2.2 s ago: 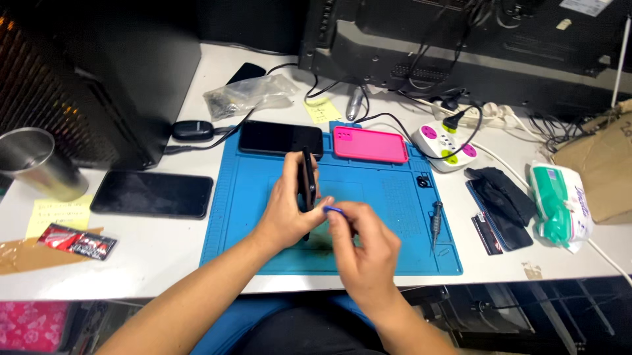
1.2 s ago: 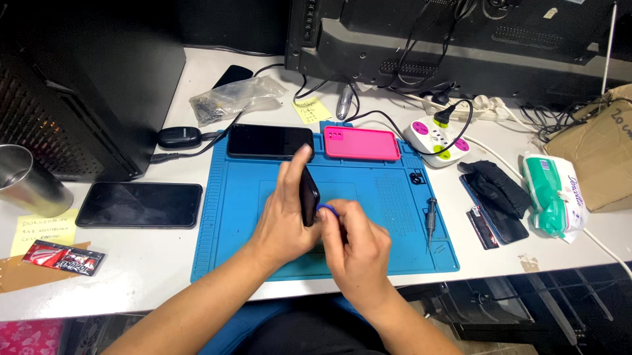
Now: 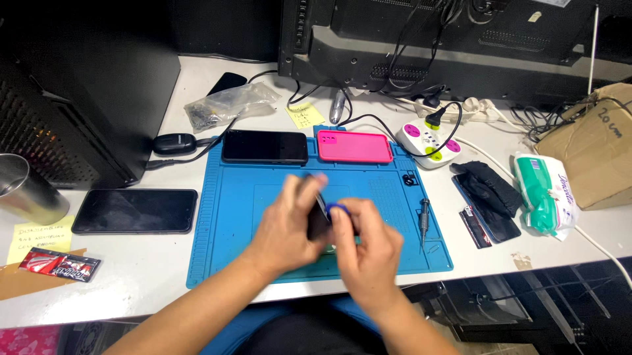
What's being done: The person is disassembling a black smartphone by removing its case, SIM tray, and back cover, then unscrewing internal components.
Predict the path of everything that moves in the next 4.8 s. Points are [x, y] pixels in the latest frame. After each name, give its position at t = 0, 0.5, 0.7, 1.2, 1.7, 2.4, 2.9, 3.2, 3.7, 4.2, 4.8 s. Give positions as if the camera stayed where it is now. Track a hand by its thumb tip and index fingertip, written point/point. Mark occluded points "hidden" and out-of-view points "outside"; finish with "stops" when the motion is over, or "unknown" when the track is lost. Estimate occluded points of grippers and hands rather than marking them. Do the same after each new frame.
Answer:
black smartphone: [318, 215] [315, 207] [292, 222] [288, 259] [295, 266] [305, 274] [317, 278] [316, 277] [332, 281] [347, 285] [352, 286]
blue plastic pry pick: [337, 208] [359, 210] [343, 230] [330, 274] [334, 288] [338, 295] [344, 298] [340, 299] [350, 286] [366, 278] [372, 274]
left hand: [332, 223]/[318, 175] [339, 233]/[312, 166] [322, 248]/[301, 178] [323, 270]/[290, 216] [330, 274]/[295, 225] [334, 270]/[298, 242] [341, 272]/[306, 247] [340, 270]/[306, 244] [346, 269]/[328, 247] [335, 271]/[343, 251] [341, 279]/[352, 245]
right hand: [337, 212]/[333, 209] [363, 213]/[352, 213] [352, 232]/[338, 230] [334, 278]/[327, 271] [336, 294]/[332, 289] [339, 300]/[337, 295] [352, 301]/[349, 298] [343, 305]/[348, 296] [357, 291]/[356, 289] [366, 285]/[367, 290] [371, 281]/[374, 290]

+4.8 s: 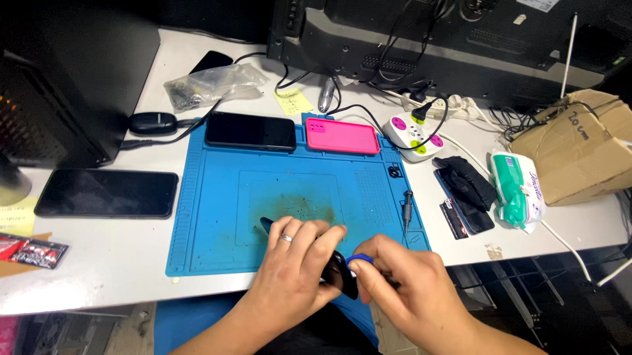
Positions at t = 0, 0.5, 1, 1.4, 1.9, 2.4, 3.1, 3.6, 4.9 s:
black smartphone: [337, 271] [338, 271] [336, 263] [336, 262] [340, 260] [346, 264] [285, 196] [302, 201] [332, 224]
blue plastic pry pick: [359, 258] [359, 251] [359, 242] [351, 241] [360, 230] [352, 235] [371, 201] [380, 206] [380, 206]
left hand: [326, 265]/[339, 230] [359, 270]/[342, 235] [357, 267]/[341, 229] [361, 268]/[341, 231] [366, 266]/[345, 225] [370, 272]/[351, 225] [310, 235]/[289, 166] [284, 163]/[311, 151] [347, 265]/[343, 190]
right hand: [357, 266]/[359, 275] [355, 259]/[363, 273] [353, 247]/[361, 257] [350, 249]/[365, 254] [352, 236]/[360, 246] [349, 227]/[358, 243] [366, 206]/[368, 198] [303, 247]/[320, 190] [351, 276]/[337, 226]

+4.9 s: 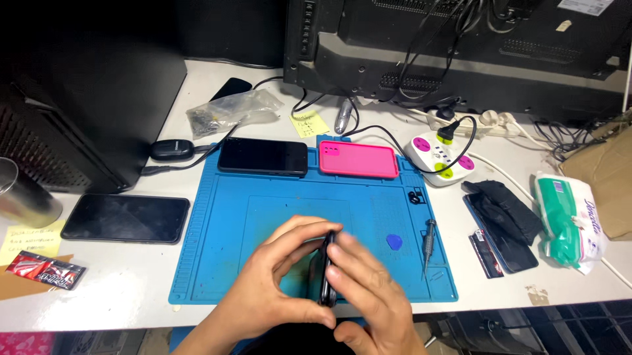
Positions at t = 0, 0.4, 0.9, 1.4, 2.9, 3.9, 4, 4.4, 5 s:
black smartphone: [325, 270] [333, 280] [333, 287] [349, 273] [351, 229] [329, 256] stops
black phone back cover: hidden hidden hidden [290, 256] [233, 217] stops
precision screwdriver: [428, 244] [428, 244] [428, 244] [428, 244] [428, 244] [428, 244] [428, 244] [433, 235] [351, 204]
left hand: [335, 322]/[340, 231] [340, 334]/[340, 242] [342, 346]/[336, 251] [287, 269]/[295, 204] [313, 263]/[304, 221] [295, 280]/[295, 220] [292, 279]/[291, 217] [293, 282]/[292, 219] [287, 280]/[277, 211]
right hand: [342, 334]/[331, 271] [347, 345]/[341, 291] [344, 340]/[340, 306] [351, 298]/[350, 269] [375, 225]/[374, 212] [377, 276]/[377, 247] [397, 268]/[396, 248] [425, 241]/[441, 252] [350, 209]/[353, 199]

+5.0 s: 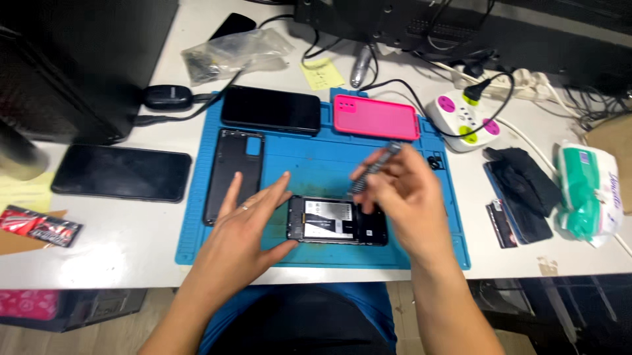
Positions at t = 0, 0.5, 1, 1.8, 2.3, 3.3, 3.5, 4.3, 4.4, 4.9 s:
black phone back cover: [235, 175] [235, 175] [235, 178] [310, 159] [293, 159] [287, 156] stops
precision screwdriver: [372, 170] [320, 160] [343, 152] [411, 138] [332, 160] [312, 170] [307, 170] [295, 172] [297, 166] [304, 167]
left hand: [296, 246]/[287, 174] [295, 244]/[288, 174] [229, 235]/[229, 203] [314, 180]/[321, 154] [270, 159]/[275, 156] unknown
right hand: [370, 174]/[373, 163] [313, 165]/[317, 159] [334, 157]/[340, 149] [405, 138]/[415, 132] [327, 166]/[329, 152] [308, 179]/[307, 162] [308, 178]/[300, 163] [297, 170]/[285, 164] [301, 168]/[290, 156] [298, 171]/[299, 157]

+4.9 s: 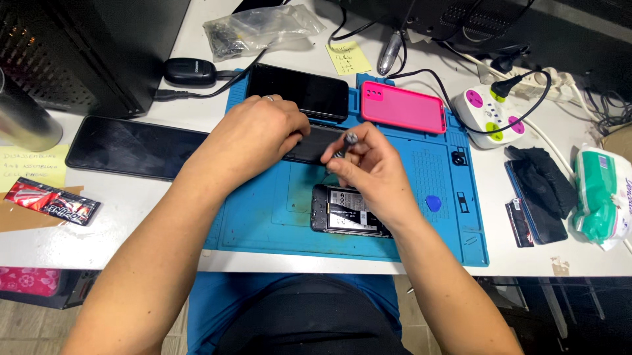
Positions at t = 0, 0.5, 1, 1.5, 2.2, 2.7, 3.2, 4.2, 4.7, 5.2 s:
precision screwdriver: [340, 155] [340, 155] [338, 154] [337, 151] [345, 150] [348, 149] [352, 148] [358, 148] [354, 152] [354, 157]
left hand: [297, 136]/[300, 137] [299, 138]/[302, 137] [299, 141]/[303, 138] [301, 146]/[305, 143] [302, 159]/[309, 155] [304, 168]/[310, 164] [317, 181]/[320, 175] [296, 170]/[299, 165] [295, 169]/[298, 166] [301, 202]/[306, 196]
right hand: [332, 158]/[332, 144] [333, 157]/[327, 141] [342, 153]/[333, 137] [333, 161]/[328, 141] [334, 159]/[335, 143] [345, 157]/[346, 138] [349, 154]/[351, 136] [350, 154]/[358, 141] [348, 157]/[352, 147] [349, 166]/[348, 150]

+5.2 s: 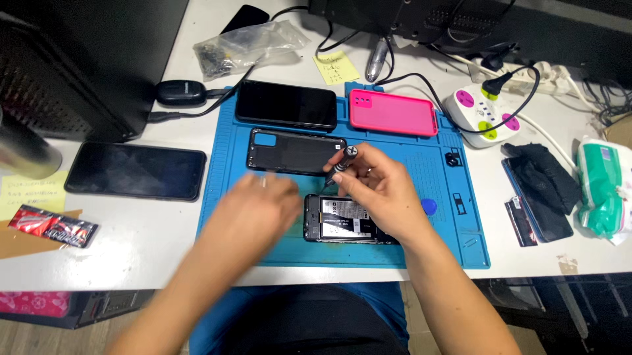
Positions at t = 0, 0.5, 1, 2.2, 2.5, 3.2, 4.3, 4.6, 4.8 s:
left hand: [292, 215]/[297, 208] [338, 275]/[337, 239] [334, 273]/[337, 238] stops
right hand: [335, 176]/[332, 161] [334, 172]/[331, 160] [333, 170]/[335, 165] [329, 170]/[332, 161] [327, 171]/[316, 161] [330, 173]/[320, 153] [329, 170]/[332, 163] [340, 163]/[335, 154] [341, 165]/[336, 157]

